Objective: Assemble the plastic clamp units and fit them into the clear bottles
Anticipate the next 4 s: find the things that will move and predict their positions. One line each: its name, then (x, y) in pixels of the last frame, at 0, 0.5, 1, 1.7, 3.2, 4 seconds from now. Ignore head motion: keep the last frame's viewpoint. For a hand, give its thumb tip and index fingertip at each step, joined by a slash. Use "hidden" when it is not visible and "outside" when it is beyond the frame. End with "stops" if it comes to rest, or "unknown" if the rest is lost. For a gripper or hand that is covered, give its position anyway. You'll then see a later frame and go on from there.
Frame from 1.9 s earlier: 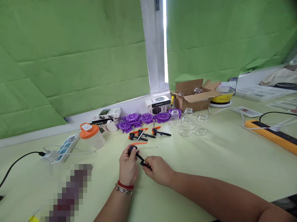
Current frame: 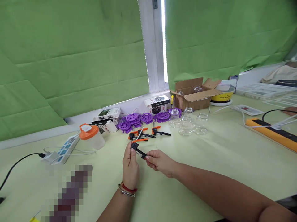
black clamp unit with orange lever: (135, 147) (135, 147) (136, 149) (143, 149) (142, 152) (141, 152)
black plastic cover piece: (146, 157) (147, 161) (148, 163) (153, 162) (154, 161) (151, 159)
left hand: (135, 148)/(133, 142) (136, 149)/(133, 143) (148, 158)/(137, 142) (162, 171)/(142, 140) (155, 161)/(139, 142) (145, 153)/(147, 152)
right hand: (144, 158)/(145, 161) (144, 156)/(143, 163) (145, 159)/(150, 166) (148, 158)/(150, 162) (150, 160)/(152, 160) (148, 154)/(152, 162)

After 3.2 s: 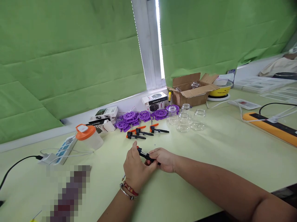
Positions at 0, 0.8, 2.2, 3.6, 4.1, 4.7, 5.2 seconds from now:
black clamp unit with orange lever: (140, 151) (139, 151) (134, 152) (130, 152) (131, 152) (133, 151) (137, 151)
black plastic cover piece: (151, 160) (149, 157) (146, 152) (148, 149) (147, 150) (148, 149) (146, 152)
left hand: (153, 159)/(136, 141) (142, 152)/(145, 151) (137, 149)/(136, 147) (133, 148)/(130, 147) (135, 148)/(132, 147) (149, 156)/(130, 143) (155, 159)/(135, 145)
right hand: (147, 159)/(149, 159) (146, 153)/(149, 160) (144, 155)/(144, 160) (146, 152)/(146, 149) (145, 153)/(147, 151) (145, 152)/(147, 150) (145, 155)/(148, 151)

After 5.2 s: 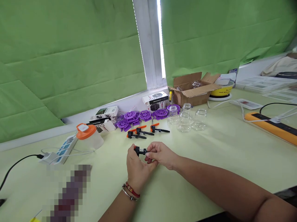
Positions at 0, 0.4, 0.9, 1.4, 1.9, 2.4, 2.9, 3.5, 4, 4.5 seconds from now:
black clamp unit with orange lever: (137, 150) (140, 151) (142, 152) (142, 151) (142, 152) (142, 152) (146, 155) (145, 153) (140, 154) (137, 155)
black plastic cover piece: (146, 152) (147, 155) (147, 155) (148, 156) (147, 156) (147, 156) (149, 157) (148, 157) (146, 159) (143, 161)
left hand: (155, 158)/(136, 144) (154, 159)/(138, 145) (154, 162)/(141, 144) (156, 163)/(141, 145) (157, 163)/(141, 146) (157, 162)/(141, 145) (159, 166)/(144, 144) (153, 163)/(146, 147) (152, 160)/(140, 147) (152, 163)/(142, 149)
right hand: (145, 154)/(148, 151) (146, 160)/(145, 150) (146, 161)/(143, 146) (146, 162)/(143, 146) (146, 163)/(143, 146) (146, 164)/(143, 146) (146, 164)/(142, 146) (144, 162)/(139, 148) (159, 144)/(157, 143) (157, 146)/(156, 146)

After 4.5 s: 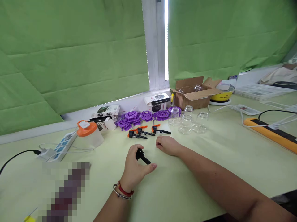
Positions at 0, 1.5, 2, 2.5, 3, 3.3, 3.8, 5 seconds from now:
black clamp unit with orange lever: (140, 154) (142, 160) (142, 162) (143, 161) stops
black plastic cover piece: (146, 160) (147, 168) (147, 168) (147, 168) (148, 169) stops
tiny screw: (156, 146) (147, 157) hidden hidden hidden hidden hidden hidden
left hand: (155, 163)/(144, 149) (156, 177)/(151, 157) (156, 179)/(152, 161) (156, 180)/(152, 162) stops
right hand: (158, 146)/(157, 147) (151, 162)/(149, 163) (150, 163)/(147, 165) (149, 164)/(149, 166) (148, 170)/(151, 165) (148, 168)/(150, 165) (148, 170)/(149, 166) (147, 170)/(152, 168)

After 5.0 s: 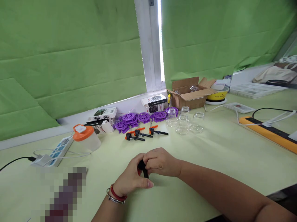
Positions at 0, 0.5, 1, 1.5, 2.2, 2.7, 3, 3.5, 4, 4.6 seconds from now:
black clamp unit with orange lever: (142, 166) (142, 167) (145, 169) (144, 168) (140, 162) stops
black plastic cover piece: (146, 173) (146, 174) (148, 173) (147, 171) (144, 167) (144, 167) stops
left hand: (154, 185)/(150, 165) (154, 186)/(153, 168) (153, 181)/(157, 168) (148, 178)/(156, 163) (151, 174)/(149, 158) (154, 173)/(146, 156) (153, 173)/(145, 155) stops
right hand: (144, 173)/(149, 171) (146, 179)/(150, 172) (148, 184)/(152, 172) (150, 181)/(149, 169) (148, 174)/(144, 162) (153, 171)/(145, 162) (155, 171)/(146, 161) (154, 168)/(148, 160) (142, 165)/(152, 173) (145, 160)/(146, 165)

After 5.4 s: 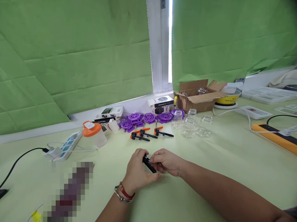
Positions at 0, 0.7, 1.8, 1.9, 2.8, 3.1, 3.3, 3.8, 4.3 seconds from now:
black clamp unit with orange lever: (146, 160) (145, 159) (145, 160) (145, 160) (142, 152) (140, 152) (139, 152) (119, 147) (123, 140)
black plastic cover piece: (152, 168) (152, 167) (151, 167) (151, 167) (150, 153) (150, 153) (149, 153) (127, 147) (132, 141)
left hand: (158, 175)/(151, 156) (158, 172)/(149, 156) (157, 171)/(148, 152) (157, 171)/(148, 152) (140, 147)/(144, 147) (143, 149)/(144, 149) (143, 149)/(144, 149) (119, 140)/(120, 143) (125, 137)/(122, 140)
right hand: (151, 162)/(153, 165) (150, 162)/(153, 164) (147, 163)/(150, 168) (146, 163)/(150, 170) (154, 155)/(151, 154) (153, 155)/(151, 153) (153, 155)/(151, 156) (166, 136)/(162, 131) (169, 134)/(162, 132)

